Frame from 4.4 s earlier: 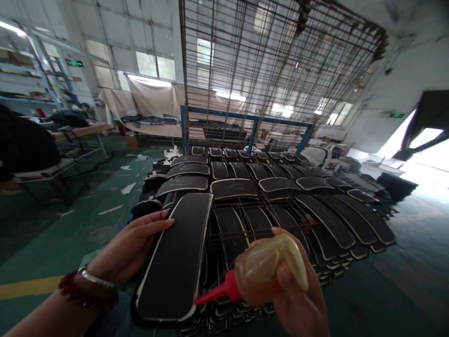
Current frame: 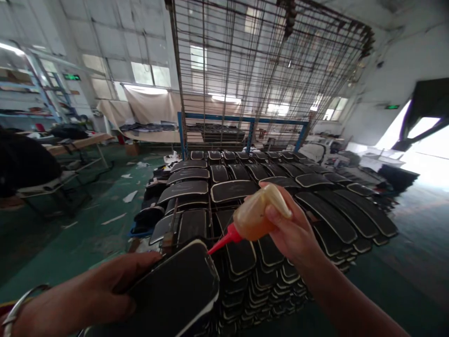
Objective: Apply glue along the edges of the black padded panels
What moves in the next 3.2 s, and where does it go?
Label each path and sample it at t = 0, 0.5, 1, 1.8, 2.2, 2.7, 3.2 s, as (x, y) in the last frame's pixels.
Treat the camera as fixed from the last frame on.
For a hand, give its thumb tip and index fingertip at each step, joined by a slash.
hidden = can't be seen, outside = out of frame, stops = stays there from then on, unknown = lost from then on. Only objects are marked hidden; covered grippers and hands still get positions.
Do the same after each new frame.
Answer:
glue squeeze bottle with red nozzle: (257, 215) (267, 218) (265, 230) (246, 266) (242, 282) (250, 274) (243, 218)
black padded panel: hidden hidden (166, 280) (151, 298) (152, 293) (156, 264) (189, 276)
right hand: (269, 207)/(265, 188) (280, 207)/(278, 197) (277, 219)/(277, 211) (260, 259)/(259, 231) (257, 273)/(256, 238) (264, 272)/(266, 237) (254, 206)/(255, 200)

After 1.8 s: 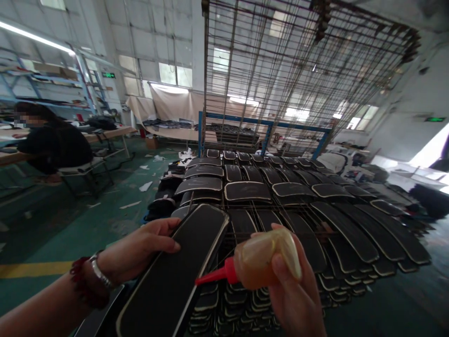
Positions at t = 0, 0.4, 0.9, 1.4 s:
glue squeeze bottle with red nozzle: (261, 260) (258, 272) (266, 267) (260, 215)
black padded panel: (175, 271) (176, 268) (177, 245) (205, 261)
left hand: (187, 252)/(203, 227) (186, 241)/(198, 222) (175, 225)/(179, 213) (201, 243)/(207, 225)
right hand: (276, 255)/(275, 230) (275, 266)/(273, 235) (281, 266)/(282, 236) (274, 205)/(273, 200)

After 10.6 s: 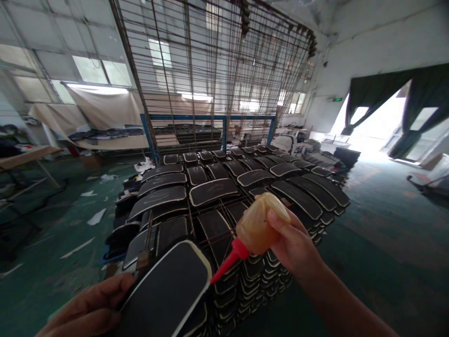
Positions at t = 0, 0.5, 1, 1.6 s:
glue squeeze bottle with red nozzle: (258, 227) (253, 215) (245, 226) (237, 249)
black padded panel: hidden hidden (166, 285) (150, 301)
right hand: (269, 211)/(261, 203) (261, 202)/(260, 199) (252, 212)/(251, 206) (244, 237)/(245, 215)

